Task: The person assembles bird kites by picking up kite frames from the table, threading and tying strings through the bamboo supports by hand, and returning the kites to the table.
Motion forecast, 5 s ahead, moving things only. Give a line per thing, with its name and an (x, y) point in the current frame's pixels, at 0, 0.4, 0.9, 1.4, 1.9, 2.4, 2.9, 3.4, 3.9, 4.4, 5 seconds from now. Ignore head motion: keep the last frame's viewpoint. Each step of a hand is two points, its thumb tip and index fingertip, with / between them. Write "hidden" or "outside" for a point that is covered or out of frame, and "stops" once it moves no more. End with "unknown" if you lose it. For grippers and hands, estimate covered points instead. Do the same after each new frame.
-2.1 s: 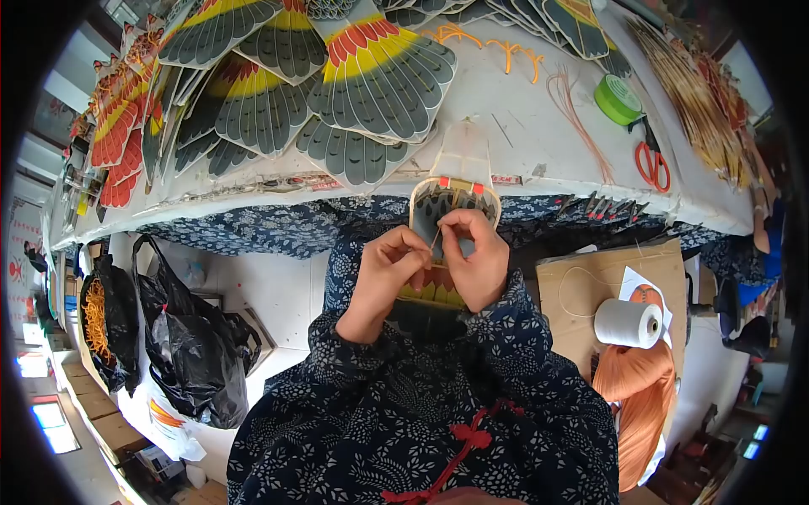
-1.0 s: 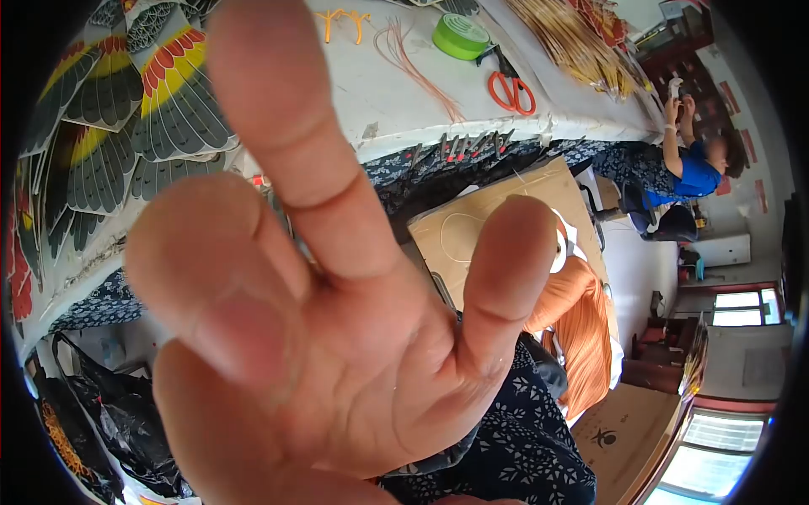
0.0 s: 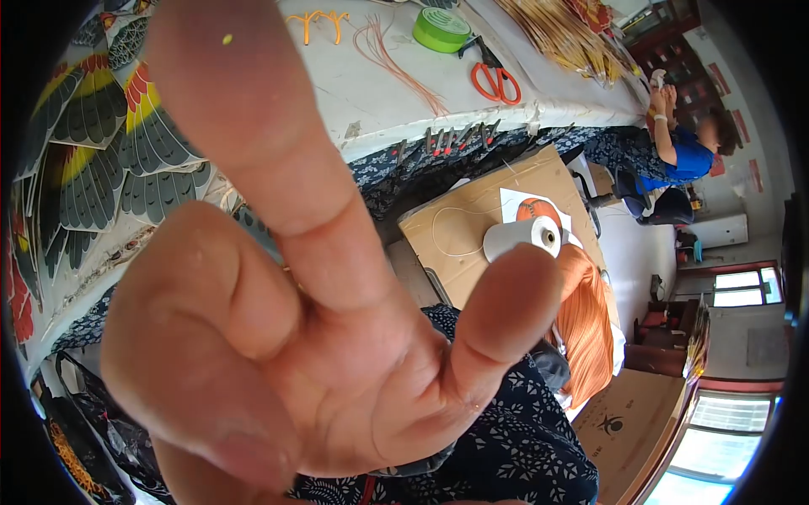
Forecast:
gray eagle kite with yellow and red band: hidden (260, 185) (255, 220) (302, 113) hidden outside stops
short orange string: hidden hidden hidden hidden hidden hidden hidden hidden (402, 59) (358, 136) (303, 262)
left hand: (275, 282)/(253, 255) (275, 279)/(252, 253) (226, 275)/(226, 273) (214, 152)/(231, 157) (292, 157)/(277, 170) (291, 158)/(276, 169) (229, 263)/(218, 255) (266, 335)/(243, 314) (263, 332)/(247, 311) (262, 293)/(261, 273) (200, 274)/(208, 258)
right hand: (503, 229)/(325, 93) (477, 214)/(270, 78) (403, 238)/(380, 230) (388, 276)/(381, 274) outside (282, 20)/(300, 29) (292, 105)/(298, 93) (394, 67)/(404, 62) (401, 50)/(410, 48) (304, 224)/(308, 221) (315, 254)/(304, 256)

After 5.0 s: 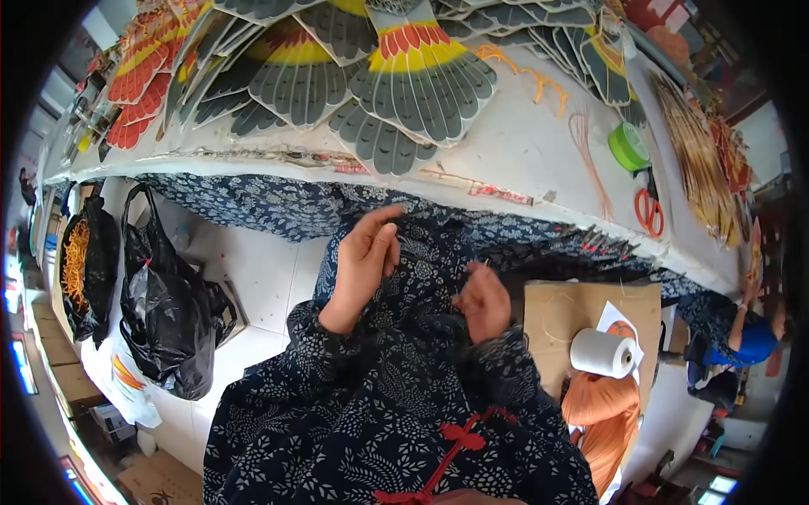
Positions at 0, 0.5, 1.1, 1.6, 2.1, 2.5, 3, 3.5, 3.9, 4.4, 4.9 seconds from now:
gray eagle kite with yellow and red band: (415, 50) (415, 50) (415, 50) (415, 50) (415, 50) (415, 50) (415, 50) (415, 50) (415, 50) (426, 38) (334, 183)
thin sewing needle: hidden hidden hidden (444, 263) (450, 261) (448, 262) (444, 271) (439, 279) (448, 265) (458, 248) (466, 233)
short orange string: (465, 271) hidden hidden (451, 262) (453, 263) (451, 264) (445, 274) (440, 282) (446, 250) hidden hidden
left hand: (390, 226)/(401, 218) (420, 283)/(429, 276) (411, 271)/(409, 268) (437, 272)/(431, 268) (445, 269)/(437, 267) (445, 269)/(436, 269) (439, 267)/(430, 267) (426, 278)/(425, 274) (429, 303)/(430, 294) (427, 328)/(430, 317) (271, 217)/(278, 194)
right hand: (481, 271)/(468, 267) (678, 291)/(674, 313) (697, 299)/(691, 321) (454, 271)/(449, 260) (453, 275)/(444, 263) (449, 277)/(445, 262) (443, 277)/(438, 264) (456, 270)/(450, 268) (488, 150)/(480, 155) (477, 96)/(482, 109) (443, 238)/(445, 245)

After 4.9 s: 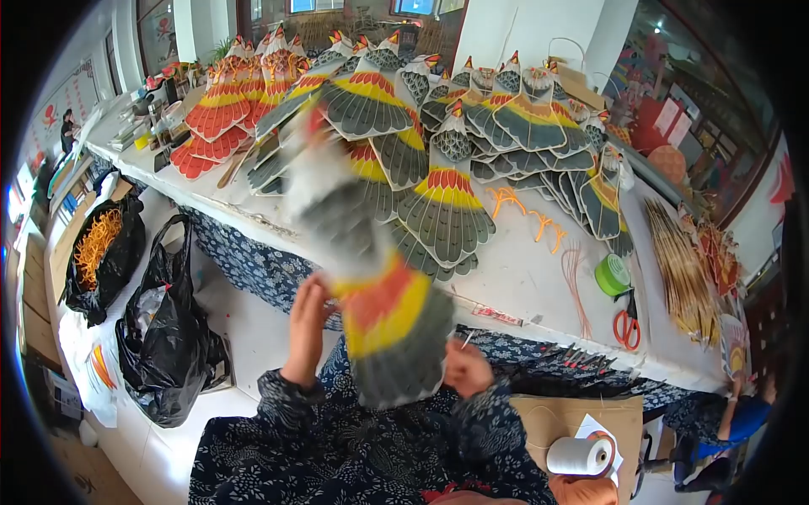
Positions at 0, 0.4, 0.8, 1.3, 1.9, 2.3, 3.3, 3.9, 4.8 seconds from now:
gray eagle kite with yellow and red band: (369, 284) (319, 362) (422, 344) (462, 349) (465, 344) (465, 344) (454, 340) (414, 311) (362, 351)
thin sewing needle: (466, 341) (473, 338) (481, 333) (491, 327) hidden hidden hidden (471, 303) (391, 354)
short orange string: hidden hidden hidden hidden hidden hidden hidden (457, 307) (397, 359)
left hand: (322, 295)/(328, 280) (275, 293)/(290, 276) (407, 311)/(405, 294) (453, 326)/(461, 305) (452, 324)/(462, 302) (449, 328)/(460, 306) (441, 319)/(447, 299) (415, 286)/(426, 271) (381, 315)/(392, 320)
right hand: (448, 342)/(449, 348) (396, 402)/(390, 404) (491, 361)/(493, 344) (500, 343)/(503, 334) (494, 338)/(496, 327) (488, 336)/(489, 327) (471, 344)/(477, 334) (467, 307)/(457, 300) (426, 339)/(419, 343)

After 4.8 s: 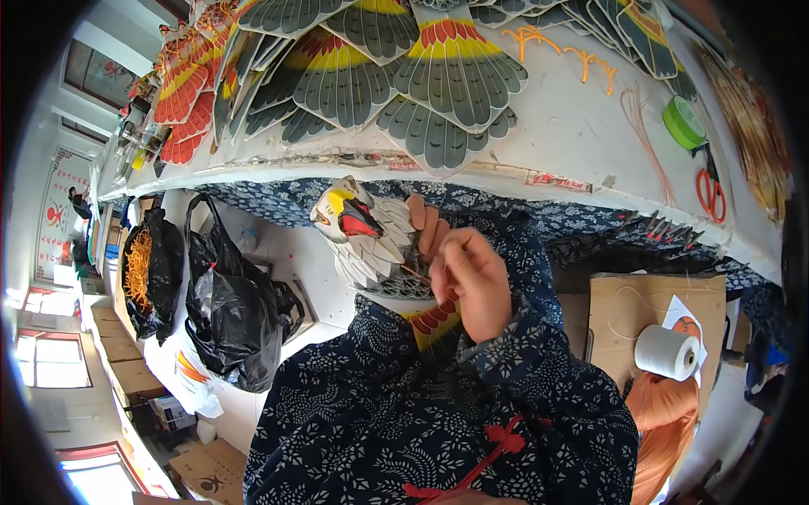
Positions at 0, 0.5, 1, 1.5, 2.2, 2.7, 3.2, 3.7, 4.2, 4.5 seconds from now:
gray eagle kite with yellow and red band: (394, 268) (391, 268) (392, 268) (393, 268) (476, 217) (517, 240) (491, 233) (496, 241) (493, 238) (503, 249)
short orange string: (425, 278) hidden hidden hidden (523, 170) (519, 189) (514, 210) (509, 232) (505, 257) (522, 249)
left hand: (398, 220)/(413, 223) (387, 223)/(410, 226) (380, 222)/(414, 224) (379, 224)/(415, 224) (453, 176)/(455, 165) (507, 206)/(503, 195) (468, 197)/(467, 183) (473, 202)/(474, 187) (471, 199)/(474, 185) (480, 215)/(483, 198)
right hand: (459, 241)/(451, 249) (427, 280)/(418, 266) (433, 277)/(421, 263) (433, 282)/(423, 266) (536, 175)/(521, 161) (545, 195)/(516, 182) (530, 245)/(542, 218) (525, 238)/(527, 230) (530, 276)/(525, 268) (532, 254)/(535, 238)

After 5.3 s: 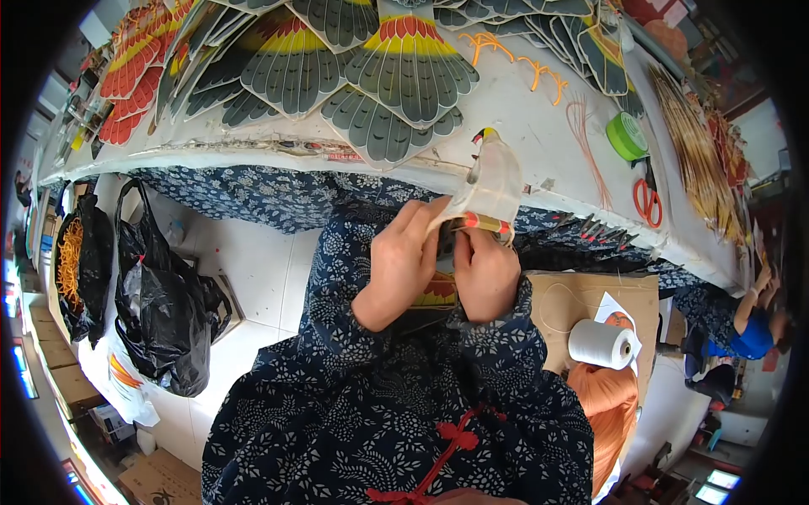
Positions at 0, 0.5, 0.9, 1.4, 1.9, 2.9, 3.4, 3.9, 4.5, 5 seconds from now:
gray eagle kite with yellow and red band: (453, 246) (433, 239) (435, 240) (434, 241) (433, 240) (347, 255) (331, 270) (332, 270) (336, 274) (368, 284)
thin sewing needle: hidden hidden hidden hidden hidden (383, 245) (359, 263) hidden hidden hidden
left hand: (433, 221)/(443, 198) (407, 208)/(411, 190) (405, 209)/(411, 191) (406, 209)/(412, 191) (404, 208)/(406, 194) (319, 211)/(358, 205) (325, 219)/(332, 216) (329, 221)/(333, 218) (334, 230)/(348, 222) (413, 216)/(428, 220)
right hand: (459, 238)/(461, 225) (522, 253)/(507, 252) (675, 377)/(604, 431) (684, 441)/(599, 483) (662, 363)/(582, 449) (390, 249)/(383, 239) (377, 266)/(375, 260) unknown

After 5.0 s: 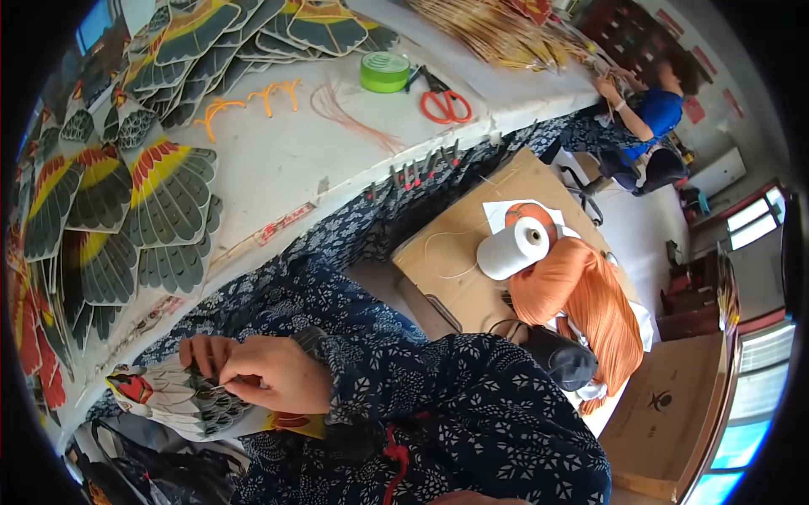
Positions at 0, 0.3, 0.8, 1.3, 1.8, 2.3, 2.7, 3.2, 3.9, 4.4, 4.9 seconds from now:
gray eagle kite with yellow and red band: (212, 404) (216, 406) (203, 402) (213, 395) (228, 389) (202, 401) (201, 396) (205, 394) (218, 311) (271, 303) (273, 298)
left hand: (205, 334)/(208, 333) (177, 343)/(181, 343) (168, 356)/(173, 355) (181, 352)/(189, 349) (192, 350)/(201, 348) (189, 372)/(187, 373) (190, 371)/(187, 370) (193, 368)/(192, 367) (200, 292)/(200, 282) (244, 282)/(239, 273) (255, 305)/(248, 297)
right hand: (232, 386)/(230, 381) (236, 389)/(233, 382) (229, 392)/(223, 385) (243, 385)/(232, 380) (250, 373)/(234, 364) (245, 399)/(228, 392) (246, 399)/(225, 392) (253, 391)/(226, 385) (247, 272)/(237, 266) (278, 263)/(248, 266) (280, 264)/(253, 271)

